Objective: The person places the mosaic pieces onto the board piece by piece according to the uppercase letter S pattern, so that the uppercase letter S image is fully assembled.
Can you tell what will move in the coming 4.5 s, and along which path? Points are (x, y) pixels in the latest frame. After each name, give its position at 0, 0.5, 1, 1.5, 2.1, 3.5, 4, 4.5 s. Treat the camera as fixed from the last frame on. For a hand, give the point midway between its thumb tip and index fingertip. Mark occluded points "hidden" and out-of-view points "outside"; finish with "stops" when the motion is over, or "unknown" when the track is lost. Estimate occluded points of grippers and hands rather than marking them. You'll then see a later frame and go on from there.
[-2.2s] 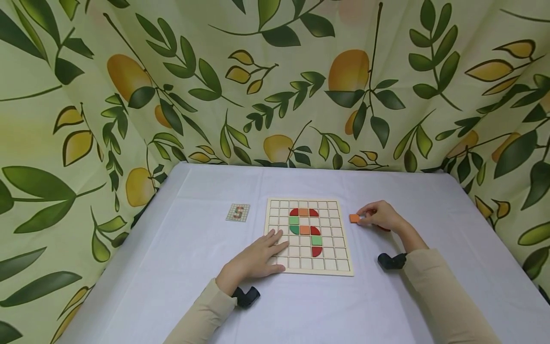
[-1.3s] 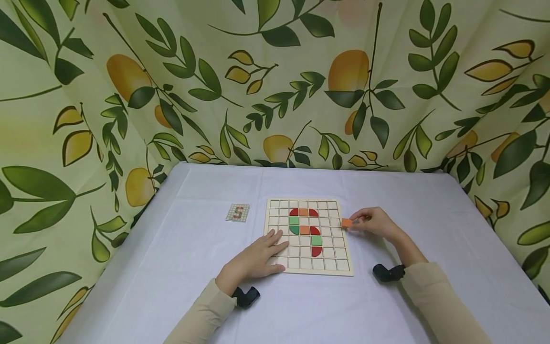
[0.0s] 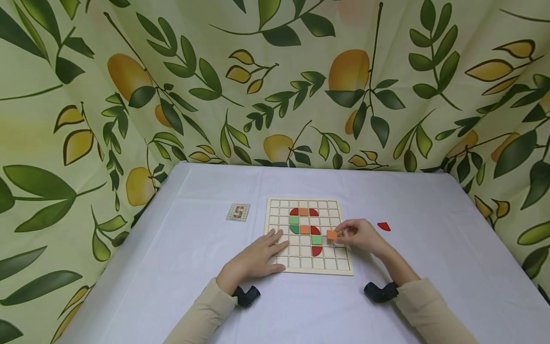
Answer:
orange square mosaic tile: (332, 235) (328, 239) (324, 243) (320, 245) (314, 248) (307, 250) stops
right hand: (338, 239) (335, 244) (330, 247) (326, 250) (321, 254) (313, 255) stops

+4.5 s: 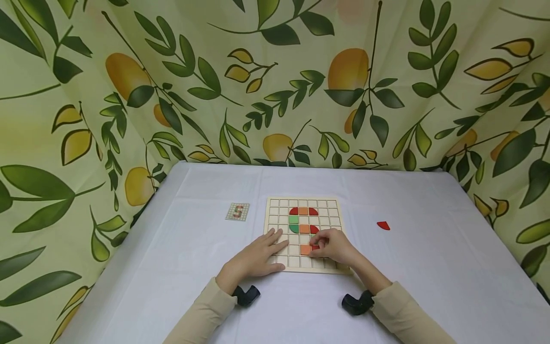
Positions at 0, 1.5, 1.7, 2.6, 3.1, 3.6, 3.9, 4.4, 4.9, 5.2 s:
right hand: (313, 253) (341, 243) (345, 241) (362, 236) (377, 230) (387, 228) stops

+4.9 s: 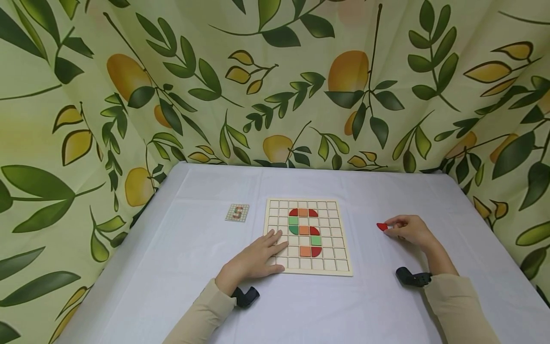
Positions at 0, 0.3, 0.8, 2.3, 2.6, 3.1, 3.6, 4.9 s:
red quarter-circle mosaic tile: (382, 226) (379, 227) (369, 227) (345, 234) (339, 237) (332, 240) (324, 245) (307, 251)
right hand: (392, 231) (388, 231) (377, 231) (351, 239) (346, 241) (339, 246) (331, 251) (311, 256)

